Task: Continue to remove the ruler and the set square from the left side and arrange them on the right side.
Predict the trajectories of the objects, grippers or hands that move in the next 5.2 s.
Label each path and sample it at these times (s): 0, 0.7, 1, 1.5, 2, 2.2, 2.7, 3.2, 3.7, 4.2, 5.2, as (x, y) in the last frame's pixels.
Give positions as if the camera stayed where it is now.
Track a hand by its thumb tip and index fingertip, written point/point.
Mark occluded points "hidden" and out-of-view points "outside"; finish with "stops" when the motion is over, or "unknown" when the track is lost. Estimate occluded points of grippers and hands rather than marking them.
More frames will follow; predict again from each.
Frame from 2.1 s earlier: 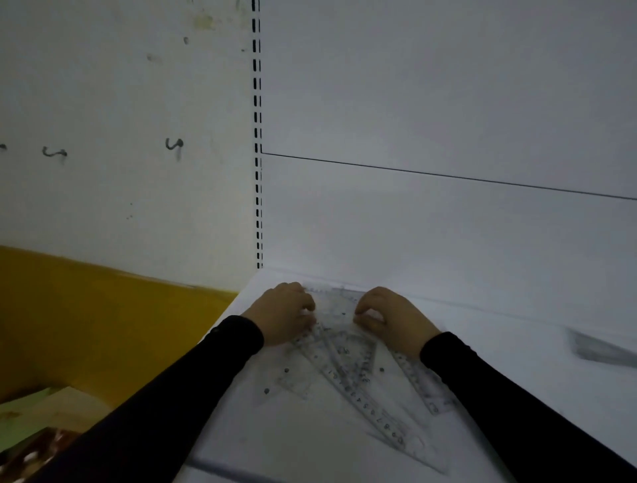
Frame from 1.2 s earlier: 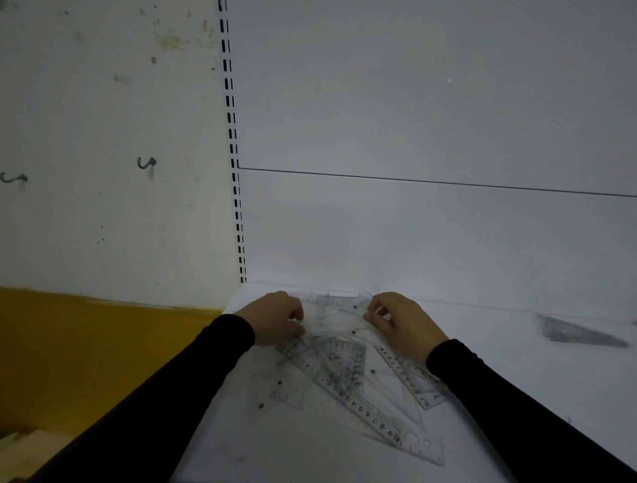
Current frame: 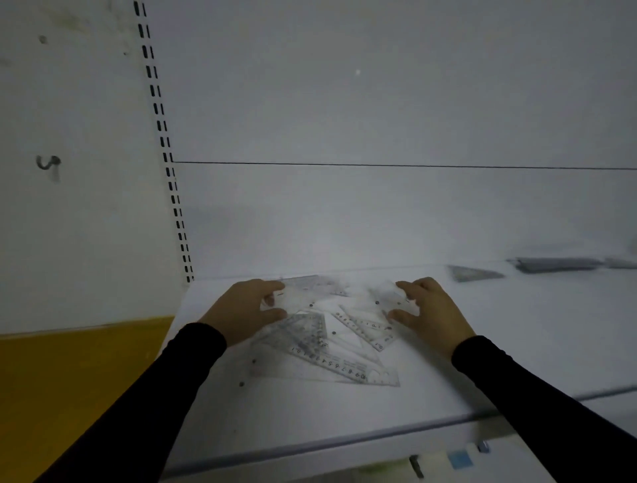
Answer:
clear straight ruler: (307, 295) (491, 297) (507, 282) (478, 261) (538, 247) (597, 251) (610, 256) (601, 257) (633, 256) (633, 256) hidden
clear set square: (392, 301) (538, 309) (515, 292) (469, 273) stops
left hand: (288, 306)/(285, 279) (442, 306)/(432, 287) (450, 295)/(439, 279) (430, 274)/(421, 261) (491, 259)/(482, 246) (544, 260)/(533, 247) (576, 261)/(560, 251) (567, 263)/(553, 254) (580, 260)/(549, 246) (573, 288)/(504, 274) (323, 356)/(257, 328)
right hand: (390, 311)/(396, 281) (556, 319)/(551, 294) (531, 302)/(525, 283) (475, 275)/(473, 265) (549, 271)/(541, 259) (623, 278)/(614, 266) outside outside outside (622, 280)/(568, 255) (348, 313)/(334, 291)

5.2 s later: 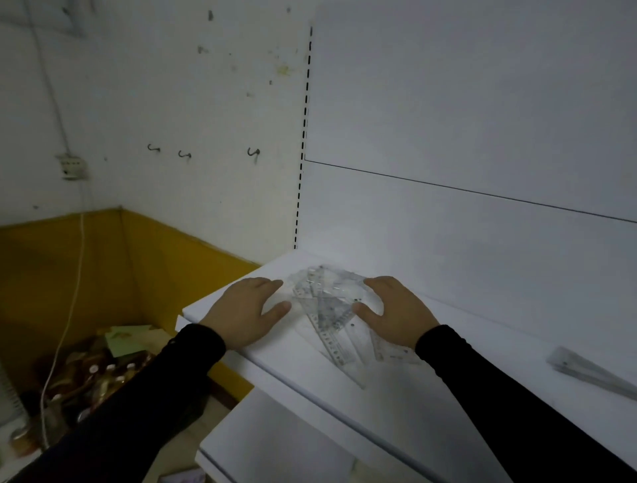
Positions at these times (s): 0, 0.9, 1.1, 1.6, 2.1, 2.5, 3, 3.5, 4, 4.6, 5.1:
clear straight ruler: hidden hidden hidden hidden hidden hidden (342, 279) (355, 284) (369, 275) (386, 280) (550, 382)
small clear set square with black numbers: hidden hidden (377, 285) (377, 281) (377, 279) (382, 274) (391, 283) (403, 288) (423, 287) (484, 356) outside
left hand: (293, 303)/(283, 276) (324, 279)/(326, 269) (323, 278)/(322, 277) (321, 283)/(321, 277) (321, 284)/(317, 278) (322, 281)/(322, 278) (356, 290)/(361, 286) (361, 296)/(365, 290) (380, 289)/(388, 271) (398, 284)/(398, 289) (526, 402)/(537, 375)
right hand: (355, 304)/(363, 287) (361, 285)/(378, 284) (364, 286)/(390, 300) (371, 285)/(384, 272) (371, 289)/(385, 286) (379, 282)/(394, 278) (391, 290)/(410, 277) (401, 294)/(421, 279) (421, 294)/(442, 284) (481, 368)/(515, 356) outside

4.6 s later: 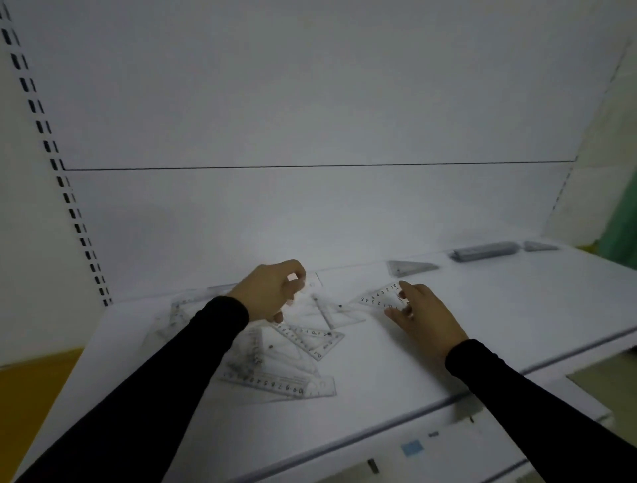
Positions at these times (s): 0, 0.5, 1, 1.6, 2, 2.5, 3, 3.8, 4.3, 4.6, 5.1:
clear straight ruler: (301, 284) (425, 291) (512, 273) (507, 237) (505, 239) (499, 245) (488, 249) stops
small clear set square with black numbers: (384, 298) (495, 299) (578, 297) (557, 265) (556, 257) (557, 256) (544, 244) (535, 247) stops
left hand: (301, 279)/(302, 285) (425, 312)/(416, 290) (510, 282)/(504, 261) (504, 243)/(493, 229) (507, 244)/(493, 235) (498, 248)/(488, 239) (587, 264)/(540, 252) (592, 266)/(532, 254) (507, 278)/(457, 263) (465, 359)/(375, 337) (293, 423)/(221, 388)
right hand: (387, 308)/(396, 285) (503, 308)/(510, 285) (593, 303)/(593, 279) (570, 270)/(568, 253) (566, 260)/(560, 244) (567, 261)/(558, 245) (556, 247)/(549, 237) (569, 246)/(558, 231) (534, 272)/(498, 251) (476, 328)/(428, 293) (316, 364)/(294, 326)

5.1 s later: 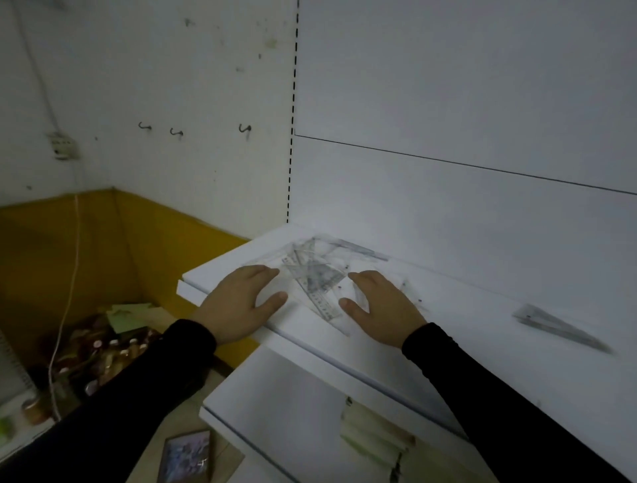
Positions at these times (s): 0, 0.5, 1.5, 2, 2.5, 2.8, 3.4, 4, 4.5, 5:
clear straight ruler: hidden hidden (272, 251) (279, 226) (310, 235) (333, 241) (328, 234) (401, 282) (523, 335) (528, 271)
clear set square: hidden hidden (320, 271) (324, 250) (362, 262) (381, 268) (392, 279) (482, 355) (600, 402) (544, 319)
left hand: (287, 293)/(280, 267) (282, 267)/(278, 251) (284, 265)/(291, 261) (290, 241)/(301, 239) (311, 248)/(316, 236) (326, 248)/(326, 248) (330, 249)/(338, 237) (401, 283)/(414, 273) (470, 321)/(475, 305) (486, 276)/(476, 266)
right hand: (341, 299)/(350, 272) (308, 275)/(319, 269) (306, 267)/(307, 271) (303, 254)/(317, 236) (352, 266)/(369, 249) (370, 271)/(387, 255) (378, 285)/(399, 266) (483, 372)/(518, 349) (621, 423)/(635, 393) (559, 324)/(567, 310)

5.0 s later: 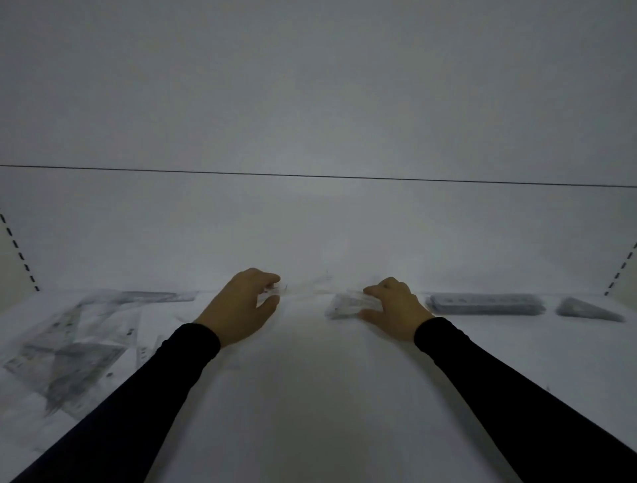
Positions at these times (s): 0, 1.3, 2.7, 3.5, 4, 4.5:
clear straight ruler: (301, 287) (505, 298) (484, 300) stops
left hand: (280, 294)/(277, 280) (491, 293)/(485, 278) (201, 433)/(169, 376) outside (27, 384)/(46, 352) outside
right hand: (359, 310)/(363, 291) (606, 357)/(620, 336) (322, 398)/(307, 327) (70, 357)/(87, 328) (102, 327)/(111, 315) (46, 346)/(88, 323)

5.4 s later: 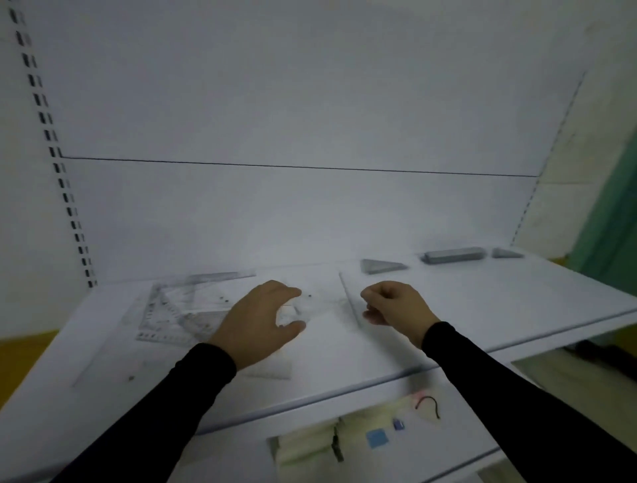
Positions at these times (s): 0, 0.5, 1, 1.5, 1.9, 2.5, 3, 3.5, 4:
clear set square: (311, 306) (470, 278) (437, 249) (441, 244) (476, 241) (476, 241) hidden hidden hidden
clear set square: (354, 299) (450, 292) (449, 281) (429, 273) (417, 260) (388, 260) (389, 263) stops
left hand: (311, 320)/(302, 289) (402, 290)/(391, 268) (391, 265)/(383, 249) (396, 251)/(387, 243) (421, 276)/(409, 254) (418, 287)/(369, 277) (415, 291)/(363, 277) (399, 288)/(354, 274) (306, 361)/(229, 341)
right hand: (365, 294)/(364, 303) (459, 289)/(456, 261) (464, 271)/(461, 257) (447, 265)/(446, 256) (426, 263)/(424, 258) (406, 261)/(401, 256) (412, 260)/(403, 251) (428, 285)/(399, 271) (348, 335)/(308, 306)

